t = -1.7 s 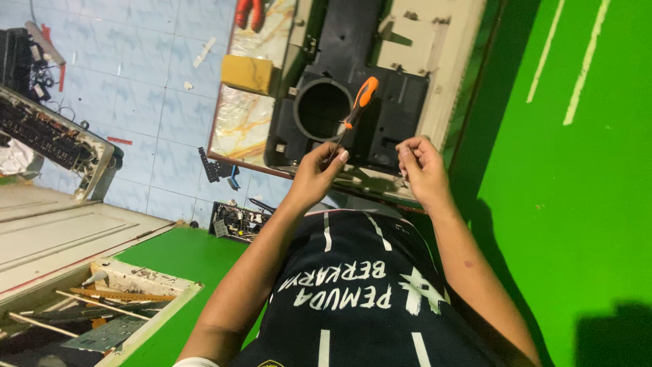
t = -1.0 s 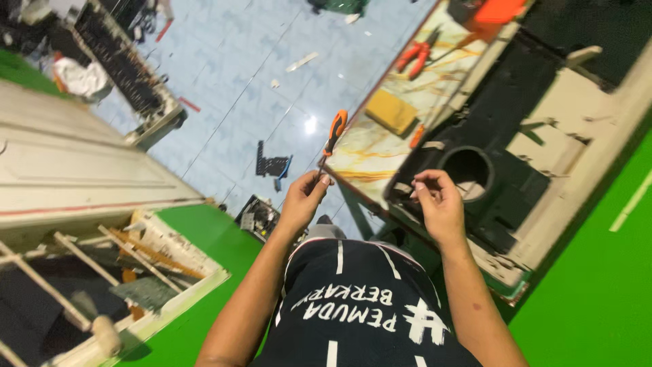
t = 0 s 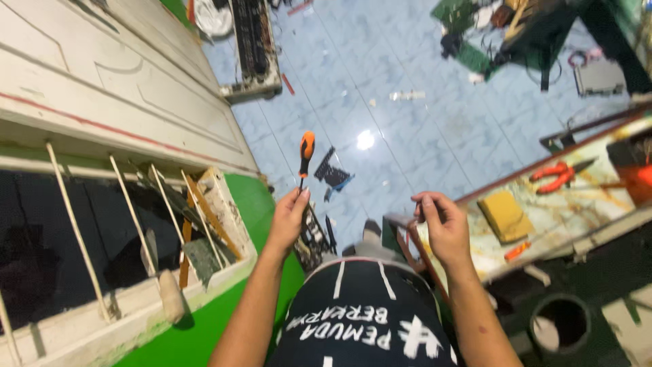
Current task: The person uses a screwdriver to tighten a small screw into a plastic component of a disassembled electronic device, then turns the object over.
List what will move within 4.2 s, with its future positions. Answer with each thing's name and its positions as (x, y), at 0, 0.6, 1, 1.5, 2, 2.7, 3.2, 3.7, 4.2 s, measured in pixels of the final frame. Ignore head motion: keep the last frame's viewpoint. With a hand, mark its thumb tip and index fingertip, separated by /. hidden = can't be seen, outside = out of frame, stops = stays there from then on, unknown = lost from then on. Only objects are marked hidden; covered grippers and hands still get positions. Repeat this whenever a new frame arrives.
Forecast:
orange and black screwdriver: (305, 169) (315, 115) (317, 29) outside outside outside outside outside (645, 161)
left hand: (308, 193)/(309, 205) (317, 141)/(319, 153) (316, 57)/(315, 68) (376, 6)/(383, 2) outside outside outside outside outside/(634, 134)
right hand: (425, 197)/(414, 197) (426, 128)/(416, 132) (417, 69)/(415, 85) (451, 27)/(456, 16) outside outside outside outside (602, 142)/(601, 144)

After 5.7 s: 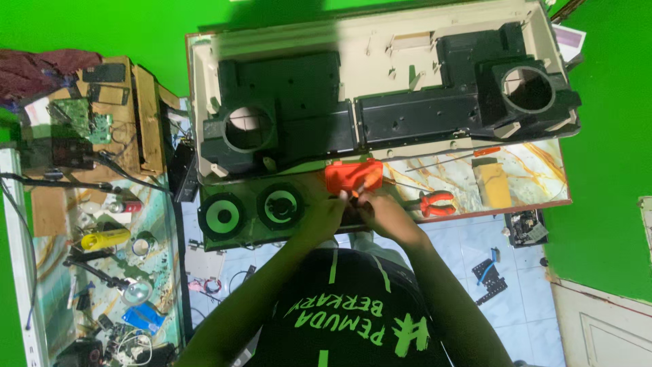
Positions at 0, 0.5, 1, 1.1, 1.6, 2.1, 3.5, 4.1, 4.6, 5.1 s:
orange and black screwdriver: (357, 192) (364, 200) (394, 205) (410, 206) (555, 261) (648, 347) outside outside outside outside
left hand: (345, 196)/(348, 213) (352, 201)/(362, 196) (379, 207)/(385, 217) (390, 210)/(392, 220) (521, 254)/(512, 250) (619, 292)/(606, 287) outside outside outside outside/(642, 5)
right hand: (366, 210)/(359, 202) (361, 208)/(362, 201) (386, 216)/(385, 209) (403, 222)/(400, 215) (519, 258)/(519, 263) (596, 300)/(593, 301) outside outside outside outside

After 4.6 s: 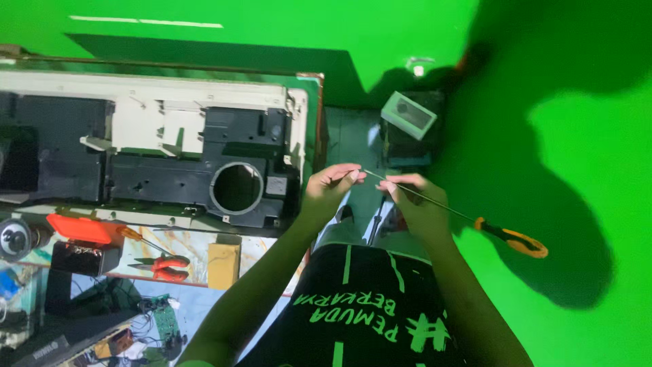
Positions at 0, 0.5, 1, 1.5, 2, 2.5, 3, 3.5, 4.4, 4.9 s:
orange and black screwdriver: (475, 222) (442, 149) (420, 76) (359, 69) (322, 52) (286, 10) (257, 30) (255, 49) (245, 53) (241, 59)
small metal screw: (364, 170) (327, 140) (308, 109) (274, 118) (250, 119) (235, 96) (231, 101) stops
left hand: (355, 175)/(359, 167) (315, 145)/(320, 136) (302, 121)/(305, 109) (272, 130)/(268, 119) (247, 126)/(239, 117) (240, 110)/(237, 113) (252, 118)/(222, 119) (251, 129)/(222, 118) stops
right hand: (390, 186)/(390, 179) (349, 144)/(348, 140) (332, 104)/(329, 100) (291, 112)/(289, 111) (266, 107)/(264, 106) (250, 78)/(248, 77) (239, 88)/(238, 85) (237, 94)/(236, 91) stops

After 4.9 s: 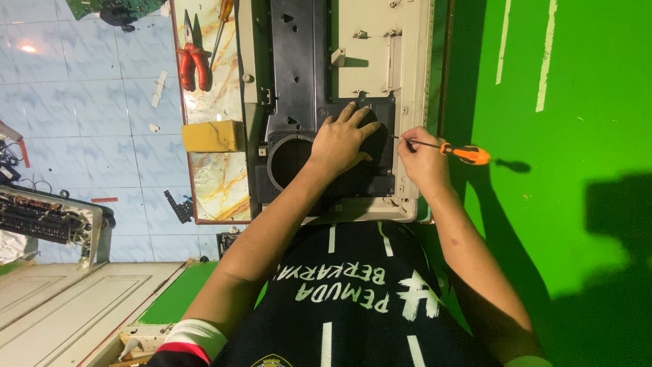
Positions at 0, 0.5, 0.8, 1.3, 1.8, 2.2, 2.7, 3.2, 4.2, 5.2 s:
orange and black screwdriver: (447, 149) (428, 139) (436, 140) (433, 136) (436, 146) (436, 150) (434, 144) (434, 145) (440, 138) (431, 135)
left hand: (365, 159)/(378, 124) (394, 137)/(399, 116) (451, 166)/(458, 130) (430, 148)/(437, 124) (436, 150)/(438, 132) (429, 153)/(436, 128) (428, 151)/(415, 137) (430, 148)/(428, 127) (426, 146)/(432, 126) (427, 141)/(432, 120)
right hand: (400, 140)/(405, 139) (398, 138)/(402, 136) (390, 140)/(393, 132) (464, 142)/(460, 112) (453, 152)/(446, 137) (452, 156)/(443, 137) (438, 156)/(445, 142) (452, 157)/(437, 135) (444, 144)/(444, 129) (437, 137)/(436, 123)

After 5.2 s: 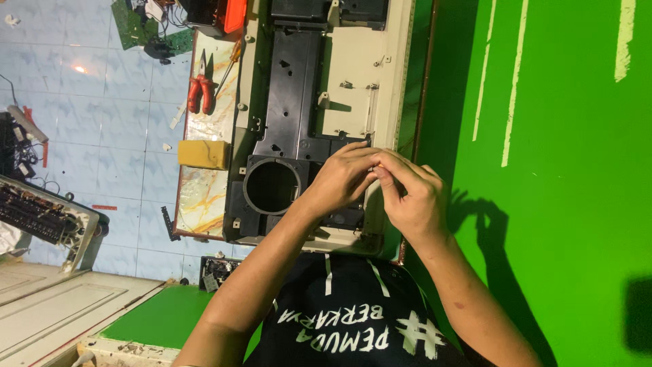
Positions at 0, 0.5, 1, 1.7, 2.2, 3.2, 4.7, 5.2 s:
orange and black screwdriver: (377, 167) (376, 173) (380, 170) (378, 171) (372, 175) (372, 177) (325, 164) (293, 190)
left hand: (378, 174)/(383, 156) (375, 179)/(380, 163) (377, 180)/(385, 162) (376, 179)/(376, 162) (375, 183)/(378, 167) (369, 185)/(376, 171) (343, 192)/(349, 188) (298, 208)/(294, 226)
right hand: (376, 167)/(376, 155) (374, 176)/(368, 161) (377, 174)/(381, 160) (381, 177)/(377, 162) (368, 182)/(373, 165) (366, 182)/(368, 166) (354, 223)/(359, 225) (340, 228)/(350, 233)

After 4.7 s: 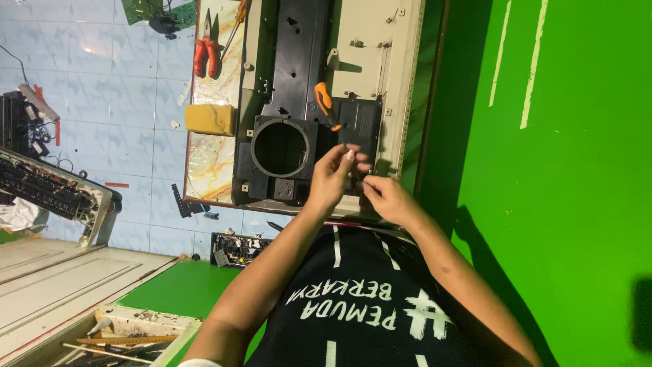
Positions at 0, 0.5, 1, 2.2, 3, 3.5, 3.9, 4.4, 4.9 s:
orange and black screwdriver: (334, 122) (301, 150) (204, 176) (34, 293) outside outside outside outside outside
left hand: (352, 152)/(358, 148) (306, 169)/(303, 187) (213, 198)/(215, 209) (53, 292)/(66, 286) outside outside outside outside outside
right hand: (364, 187)/(368, 189) (349, 190)/(359, 196) (276, 189)/(268, 181) (47, 188)/(67, 197) (30, 161)/(40, 157) outside outside/(17, 16) outside outside

